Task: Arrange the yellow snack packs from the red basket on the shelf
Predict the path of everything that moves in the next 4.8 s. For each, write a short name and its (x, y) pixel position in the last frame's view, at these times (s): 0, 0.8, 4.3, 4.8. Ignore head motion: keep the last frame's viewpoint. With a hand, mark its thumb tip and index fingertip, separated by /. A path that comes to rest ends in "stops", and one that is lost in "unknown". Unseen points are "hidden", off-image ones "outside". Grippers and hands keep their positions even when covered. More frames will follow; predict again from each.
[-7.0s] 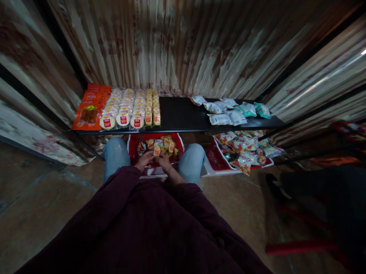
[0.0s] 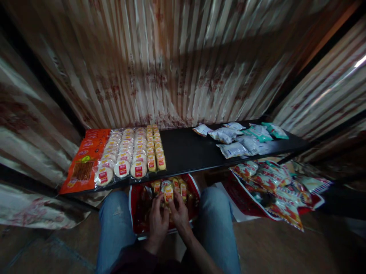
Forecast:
yellow snack pack: (168, 194) (183, 163) hidden (161, 129)
left hand: (165, 206)/(164, 195) (178, 174)/(180, 166) unknown
right hand: (170, 199)/(171, 189) (184, 168)/(184, 164) unknown

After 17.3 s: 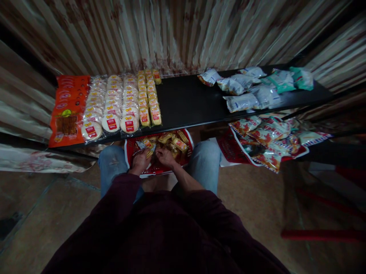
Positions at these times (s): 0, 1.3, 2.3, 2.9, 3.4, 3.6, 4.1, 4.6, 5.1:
yellow snack pack: hidden (156, 154) (152, 162) (152, 152) (152, 150) (152, 148) (151, 151) (152, 151) (153, 148)
right hand: (158, 154)/(154, 153) (159, 152)/(157, 151) (154, 163)/(154, 164) unknown

